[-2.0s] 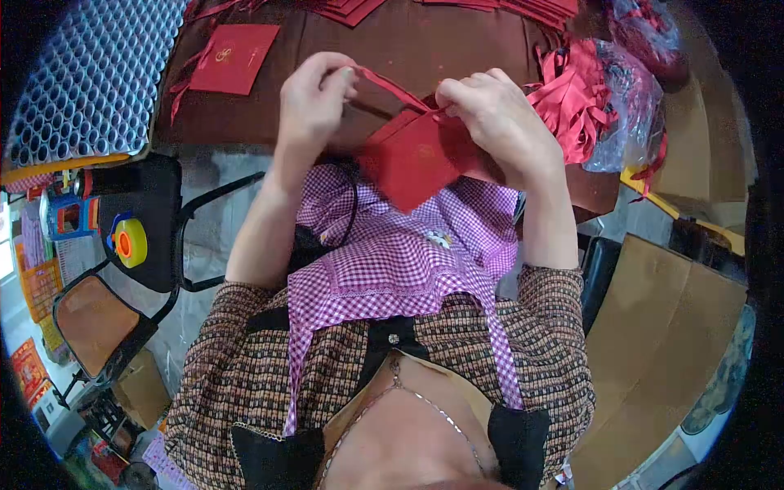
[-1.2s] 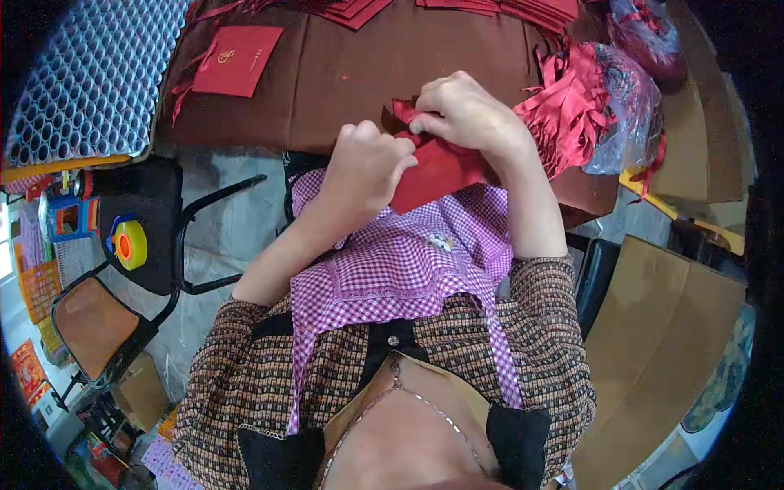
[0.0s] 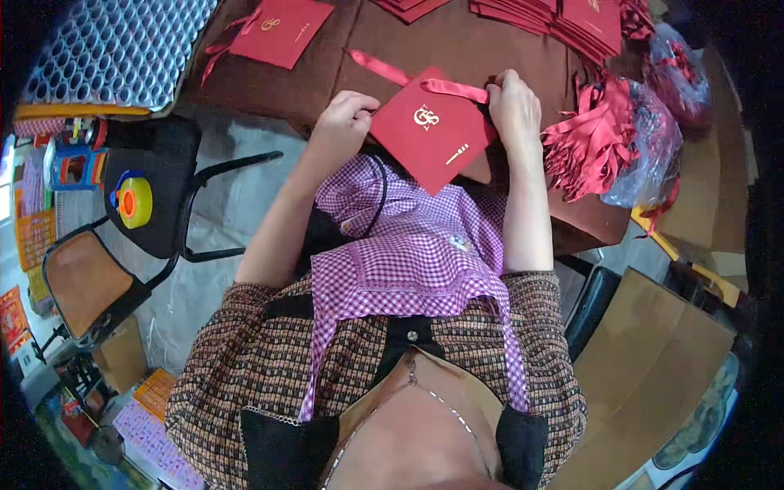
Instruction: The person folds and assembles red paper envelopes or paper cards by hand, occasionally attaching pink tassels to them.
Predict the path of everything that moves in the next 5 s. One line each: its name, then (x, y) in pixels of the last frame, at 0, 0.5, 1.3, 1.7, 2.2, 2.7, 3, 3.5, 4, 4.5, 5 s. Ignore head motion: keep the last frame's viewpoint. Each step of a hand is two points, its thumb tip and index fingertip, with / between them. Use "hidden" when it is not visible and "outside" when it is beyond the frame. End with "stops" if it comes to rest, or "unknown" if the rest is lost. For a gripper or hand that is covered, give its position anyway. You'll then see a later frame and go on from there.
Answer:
red paper gift bag with gold logo: (432, 129) (439, 137) (437, 152) (431, 147) (441, 120) (449, 115) (451, 114) (453, 116) (453, 119) (450, 130) (452, 139)
red satin ribbon: (435, 86) (448, 94) (415, 90) (409, 88) (455, 80) (460, 85) (465, 85) (466, 88) (467, 90) (460, 97) (464, 107)
left hand: (369, 116)/(373, 100) (387, 125)/(387, 104) (389, 132)/(391, 120) (387, 131)/(397, 113) (405, 107)/(412, 86) (410, 120)/(417, 91) (406, 120)/(416, 90) (408, 119)/(419, 89) (413, 121)/(420, 95) (415, 132)/(416, 109) (413, 138)/(426, 116)
right hand: (490, 83)/(503, 85) (489, 98)/(489, 86) (435, 121)/(431, 117) (440, 112)/(437, 103) (443, 115)/(446, 112) (439, 119)/(445, 115) (440, 123)/(444, 121) (437, 127)/(441, 124) (435, 121)/(441, 117) (453, 124)/(459, 122) (455, 131)/(459, 130)

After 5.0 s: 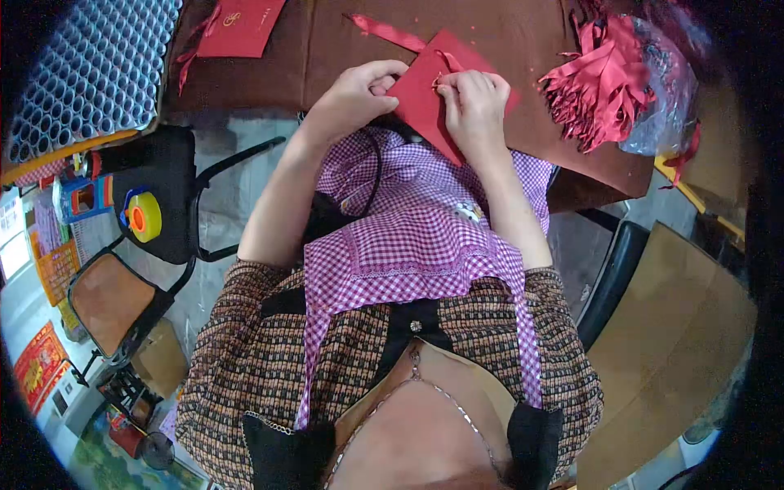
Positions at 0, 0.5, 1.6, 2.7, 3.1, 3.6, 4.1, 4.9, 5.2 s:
red paper gift bag with gold logo: (441, 96) (439, 94) (452, 72) (448, 110) (456, 124) (474, 153) (461, 162) (455, 143) (447, 107)
red satin ribbon: (448, 59) (448, 56) (459, 54) (440, 90) (448, 90) (462, 152) (464, 161) (449, 100) (427, 61)
left hand: (397, 102)/(408, 76) (396, 100)/(406, 70) (410, 93)/(410, 75) (412, 89)/(421, 74) (435, 111)/(437, 91) (442, 124)/(455, 117) (446, 126)/(454, 115) (414, 99)/(415, 96) (388, 70)/(392, 69)
right hand: (443, 87)/(446, 85) (442, 86)/(446, 84) (430, 92)/(437, 88) (462, 82)/(450, 60) (471, 93)/(467, 85) (468, 117)/(452, 105) (455, 123)/(449, 119) (526, 50)/(518, 44) (479, 131)/(482, 106)

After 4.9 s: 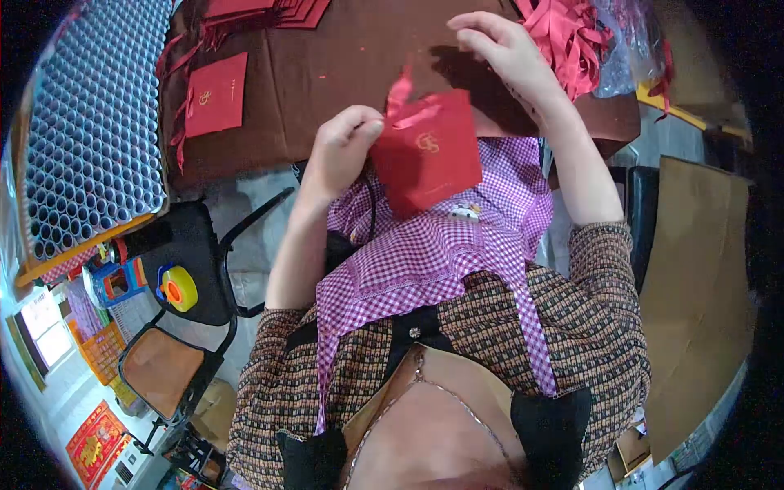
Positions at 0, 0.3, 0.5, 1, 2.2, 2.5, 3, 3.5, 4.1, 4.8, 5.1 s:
red paper gift bag with gold logo: (428, 152) (405, 122) (419, 129) (435, 172) (407, 94) (379, 96) (373, 98) (381, 106) (389, 113) (386, 119) (386, 120)
red satin ribbon: (409, 114) (375, 87) (399, 90) (373, 107) (341, 168) (329, 133) (310, 80) (317, 80) (321, 80) (338, 82) (338, 81)
red satin ribbon: hidden hidden hidden hidden hidden hidden hidden (500, 30) (491, 18) (464, 42) (462, 46)
left hand: (377, 125)/(378, 121) (344, 108)/(348, 105) (366, 119)/(366, 110) (401, 153)/(398, 144) (346, 103)/(331, 77) (330, 100)/(319, 82) (330, 101)/(328, 85) (336, 101)/(341, 78) (348, 107)/(350, 78) (359, 104)/(358, 85) (360, 104)/(356, 84)
right hand: (459, 41)/(452, 38) (439, 134)/(433, 110) (439, 97)/(438, 84) (399, 123)/(406, 120) (443, 112)/(432, 83) (496, 56)/(486, 36) (497, 58)/(494, 49) (463, 33)/(457, 26) (446, 23)/(444, 13) (385, 83)/(384, 75) (383, 84)/(384, 77)

